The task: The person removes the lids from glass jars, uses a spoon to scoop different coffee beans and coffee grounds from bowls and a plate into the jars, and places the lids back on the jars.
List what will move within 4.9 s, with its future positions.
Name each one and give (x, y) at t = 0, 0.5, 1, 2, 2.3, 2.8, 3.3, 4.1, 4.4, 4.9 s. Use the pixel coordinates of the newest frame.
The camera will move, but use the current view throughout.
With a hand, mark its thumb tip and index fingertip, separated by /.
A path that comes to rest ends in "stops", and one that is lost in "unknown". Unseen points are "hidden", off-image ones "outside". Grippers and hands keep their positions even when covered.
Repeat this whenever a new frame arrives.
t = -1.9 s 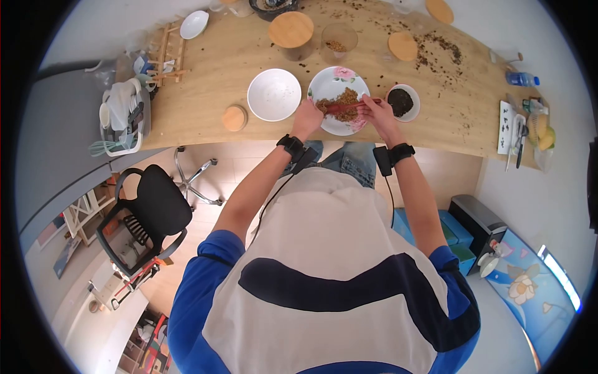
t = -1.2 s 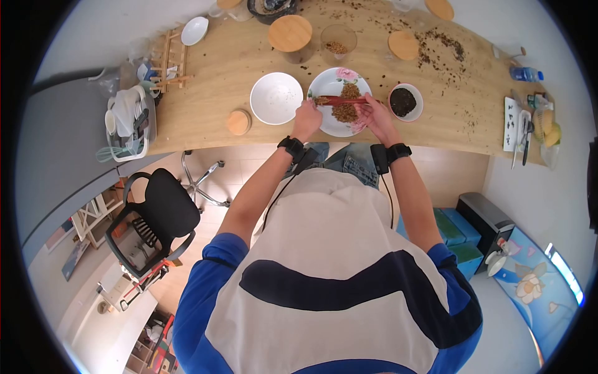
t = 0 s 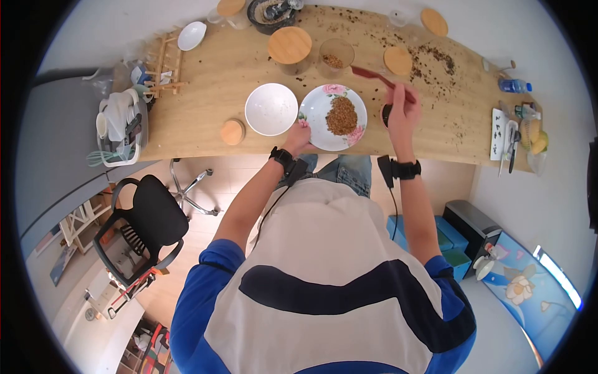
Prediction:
red wooden spoon: (381, 79) (359, 117) (356, 107) (338, 115) (336, 122) (341, 133) (343, 115) (357, 103) (370, 102) (359, 116)
left hand: (310, 123)/(312, 126) (307, 117)/(307, 120) (308, 118)/(305, 119) (307, 112)/(305, 111) unknown
right hand: (394, 88)/(391, 85) (358, 123)/(358, 115) (358, 116)/(361, 108) (344, 130)/(344, 119) (345, 139)/(343, 128) (348, 145)/(345, 135) (354, 129)/(351, 119) (365, 116)/(362, 107) (371, 107)/(372, 103) (368, 102)/(366, 110)

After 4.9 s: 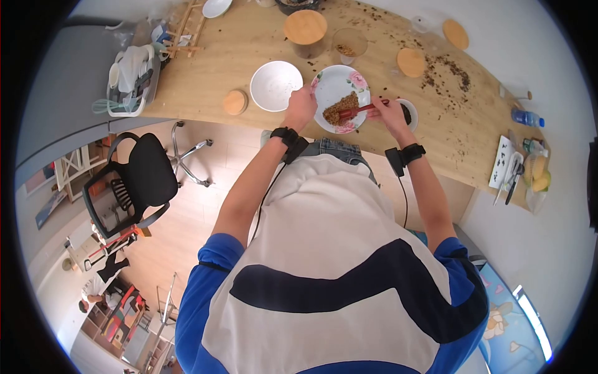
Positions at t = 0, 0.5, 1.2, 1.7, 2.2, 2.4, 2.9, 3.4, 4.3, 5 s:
red wooden spoon: (362, 109) (344, 97) (361, 101) (370, 74) (382, 47) (379, 45) (363, 95) (372, 99) (359, 113) (345, 100)
left hand: (313, 92)/(312, 92) (313, 92)/(310, 93) (315, 96)/(309, 104) (326, 46)/(343, 46) (331, 9)/(351, 14) (326, 17)/(340, 23) (316, 91)/(316, 95) (317, 109)/(315, 117) (319, 97)/(318, 100) (313, 94)/(308, 101)
right hand: (373, 97)/(370, 105) (364, 89)/(360, 95) (387, 97)/(378, 101) (402, 77)/(393, 80) (404, 50)/(396, 51) (390, 54)/(389, 52) (365, 107)/(369, 101) (374, 105)/(377, 101) (378, 105)/(373, 111) (370, 94)/(364, 99)

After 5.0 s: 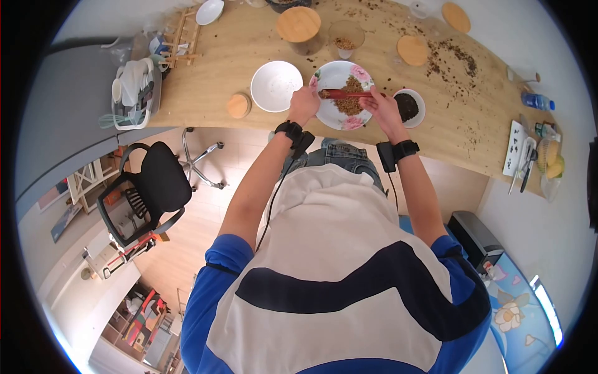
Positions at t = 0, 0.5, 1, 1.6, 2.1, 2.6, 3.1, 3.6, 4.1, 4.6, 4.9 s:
red wooden spoon: (348, 94) (371, 58) (375, 39) (362, 90) (351, 91) (345, 103) (337, 107) (347, 114) (341, 104) (336, 96) (349, 95)
right hand: (373, 87)/(367, 92) (406, 61)/(397, 65) (389, 50)/(390, 47) (363, 100)/(366, 94) (355, 104)/(357, 97) (355, 117)/(354, 108) (351, 125)/(347, 115) (358, 129)/(353, 120) (356, 118)/(350, 111) (349, 107)/(347, 100) (359, 106)/(358, 99)

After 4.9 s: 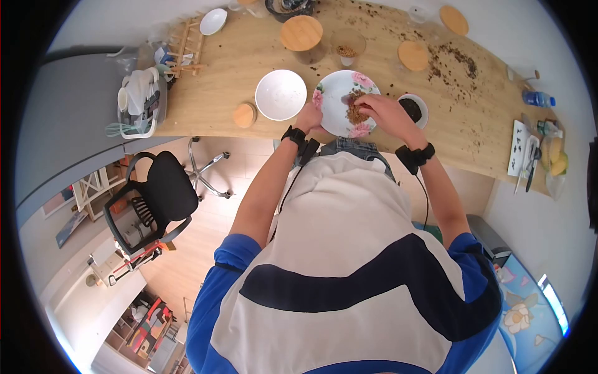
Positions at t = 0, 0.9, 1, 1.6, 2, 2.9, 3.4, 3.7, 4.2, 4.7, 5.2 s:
red wooden spoon: (353, 102) (365, 100) (365, 96) (368, 98) (361, 101) (365, 97) (361, 100) (375, 94) (378, 95) (367, 97) (372, 102)
left hand: (318, 105)/(318, 109) (323, 98)/(323, 104) (324, 100)/(318, 97) (322, 97)/(327, 111) (322, 99)/(327, 111) (321, 99)/(326, 112) (322, 97)/(323, 103) (323, 98)/(325, 108) (320, 111)/(320, 108) (313, 109)/(313, 104) (307, 108)/(307, 105)
right hand: (364, 112)/(362, 105) (367, 106)/(365, 100) (369, 102)/(367, 96) (367, 103)/(368, 96) (365, 107)/(364, 100) (368, 102)/(368, 95) (366, 107)/(365, 99) (378, 102)/(378, 95) (385, 89)/(386, 89) (375, 106)/(375, 98) (379, 93)/(380, 95)

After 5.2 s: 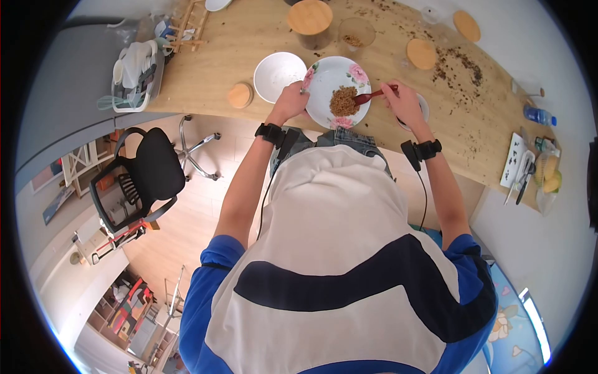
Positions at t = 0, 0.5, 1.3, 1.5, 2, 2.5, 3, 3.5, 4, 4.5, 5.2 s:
red wooden spoon: (374, 94) (348, 94) (353, 89) (361, 89) (383, 57) (393, 42) (375, 77) (366, 91) (365, 90) (355, 90) (365, 101)
left hand: (306, 94)/(306, 91) (306, 90)/(304, 90) (313, 97)/(315, 94) (316, 99)/(320, 96) (318, 100)/(322, 96) (315, 100)/(320, 99) (316, 99)/(322, 101) (316, 98)/(321, 100) (317, 98)/(324, 97) (316, 100)/(322, 98) (321, 100)/(328, 98)
right hand: (382, 86)/(383, 89) (368, 80)/(363, 90) (380, 80)/(373, 86) (391, 83)/(382, 89) (418, 62)/(406, 63) (407, 56)/(406, 52) (376, 97)/(380, 88) (368, 102)/(370, 92) (364, 97)/(366, 89) (358, 102)/(358, 92) (364, 109)/(367, 101)

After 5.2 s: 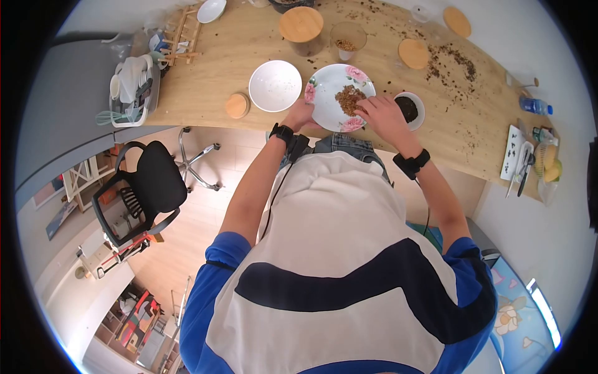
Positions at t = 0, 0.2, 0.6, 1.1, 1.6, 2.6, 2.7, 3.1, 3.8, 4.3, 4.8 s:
red wooden spoon: (361, 105) (363, 98) (354, 105) (342, 113) (341, 100) (365, 107) (365, 120) (358, 106) (348, 108) (333, 109) (339, 121)
left hand: (317, 106)/(324, 103) (316, 109)/(322, 104) (318, 113)/(321, 113) (322, 114)/(325, 117) (322, 114)/(326, 121) (322, 115)/(326, 120) stops
right hand: (360, 113)/(363, 105) (364, 108)/(366, 99) (358, 114)/(359, 103) (347, 124)/(348, 114) (344, 121)/(345, 110) (364, 115)/(368, 106) (362, 127)/(366, 118) (359, 118)/(361, 108) (347, 122)/(352, 112) (336, 126)/(338, 116) (340, 132)/(342, 120)

